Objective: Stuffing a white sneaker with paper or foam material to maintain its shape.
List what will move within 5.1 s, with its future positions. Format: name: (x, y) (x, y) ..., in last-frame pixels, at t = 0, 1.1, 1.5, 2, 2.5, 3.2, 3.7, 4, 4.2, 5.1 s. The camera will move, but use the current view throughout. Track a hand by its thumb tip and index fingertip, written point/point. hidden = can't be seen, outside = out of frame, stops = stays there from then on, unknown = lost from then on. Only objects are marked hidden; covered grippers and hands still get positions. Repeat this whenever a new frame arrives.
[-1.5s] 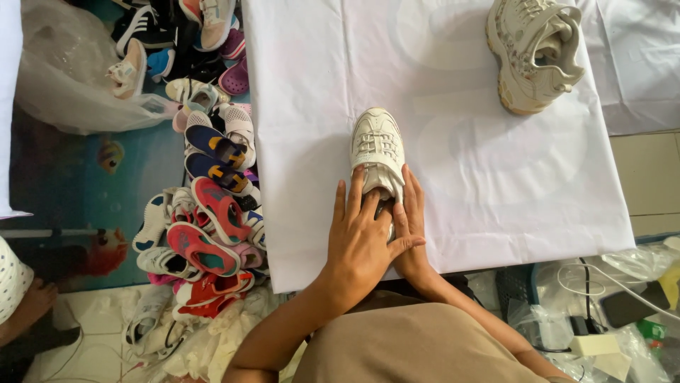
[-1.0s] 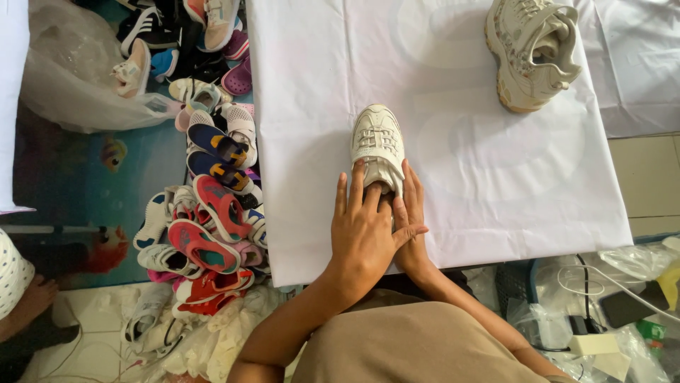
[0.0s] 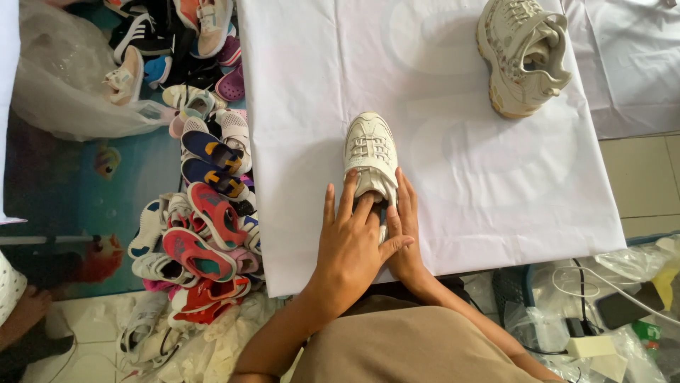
left hand: (415, 241)/(374, 210) (420, 239)/(372, 211) (416, 240)/(374, 225) (416, 235)/(370, 220) (418, 238)/(373, 212) (418, 232)/(367, 213) (412, 236)/(363, 205) (405, 249)/(372, 227) (398, 255)/(373, 235) (403, 239)/(373, 226)

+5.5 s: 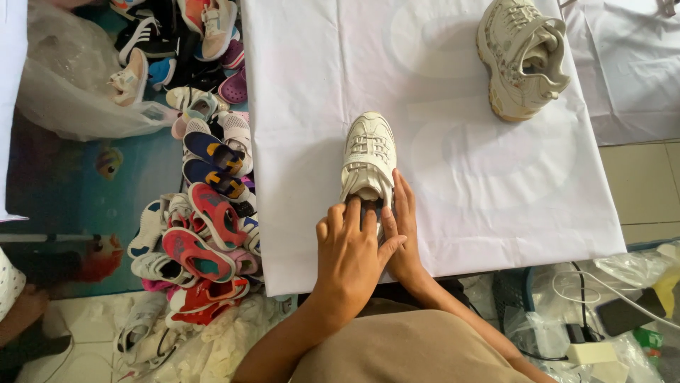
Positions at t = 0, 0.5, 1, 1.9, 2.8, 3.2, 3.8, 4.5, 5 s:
left hand: (403, 237)/(372, 226) (407, 236)/(376, 220) (408, 233)/(380, 217) (405, 255)/(376, 224) (401, 237)/(383, 209) (392, 243)/(383, 213) (409, 255)/(382, 219) (415, 253)/(383, 210) (411, 258)/(381, 216)

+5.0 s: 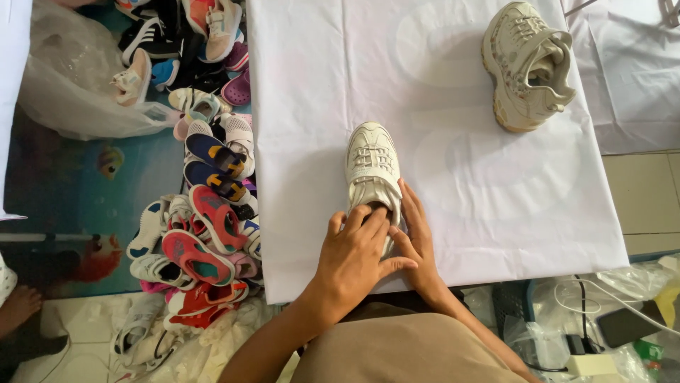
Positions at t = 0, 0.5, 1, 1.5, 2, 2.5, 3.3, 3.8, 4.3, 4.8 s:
left hand: (415, 266)/(386, 224) (398, 275)/(384, 226) (410, 280)/(374, 219) (411, 256)/(374, 229) (407, 242)/(370, 219) (412, 257)/(378, 204) (422, 249)/(379, 214) (420, 239)/(384, 215) (415, 255)/(382, 221) (411, 261)/(393, 216)

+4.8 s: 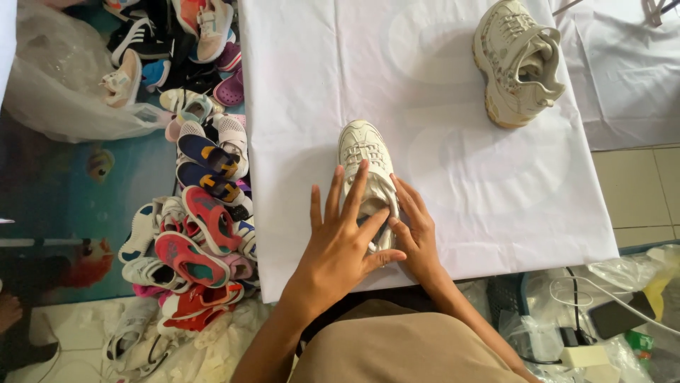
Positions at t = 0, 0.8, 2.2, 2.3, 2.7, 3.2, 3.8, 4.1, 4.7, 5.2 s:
left hand: (406, 255)/(388, 210) (404, 250)/(384, 212) (393, 252)/(363, 222) (392, 249)/(363, 221) (393, 249)/(367, 220) (393, 251)/(370, 217) (392, 253)/(374, 214) (391, 255)/(372, 220) (389, 254)/(371, 220) (387, 252)/(370, 215)
right hand: (390, 220)/(389, 181) (388, 221)/(383, 165) (364, 205)/(368, 202) (363, 201)/(372, 202) (364, 205)/(366, 201) (357, 209)/(357, 205) (345, 232)/(362, 213) (347, 228)/(368, 209) (344, 225)/(373, 210) (340, 228)/(374, 209)

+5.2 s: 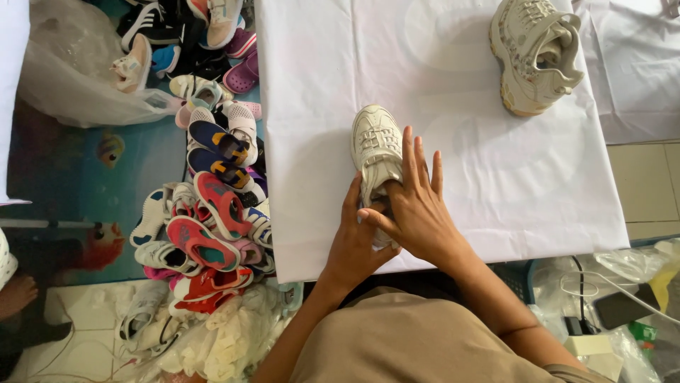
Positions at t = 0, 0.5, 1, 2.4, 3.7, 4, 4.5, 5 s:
right hand: (358, 213)/(390, 196) (367, 206)/(392, 200) (370, 214)/(396, 187) (385, 231)/(404, 205) (361, 236)/(389, 200) (361, 240)/(383, 190) (383, 244)/(390, 206) (361, 233)/(389, 181)

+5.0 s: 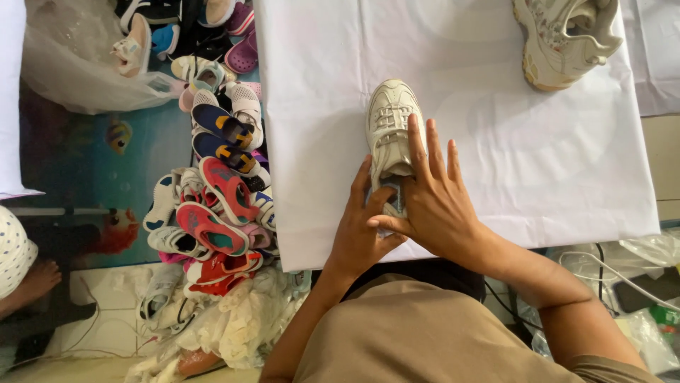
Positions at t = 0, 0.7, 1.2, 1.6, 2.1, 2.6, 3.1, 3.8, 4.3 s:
right hand: (368, 222)/(397, 166) (403, 210)/(407, 193) (405, 184)/(405, 113) (400, 176)/(398, 116) (407, 165)/(394, 121) (401, 170)/(396, 115) (408, 154)/(395, 115) (391, 163)/(372, 118) (400, 188)/(406, 121)

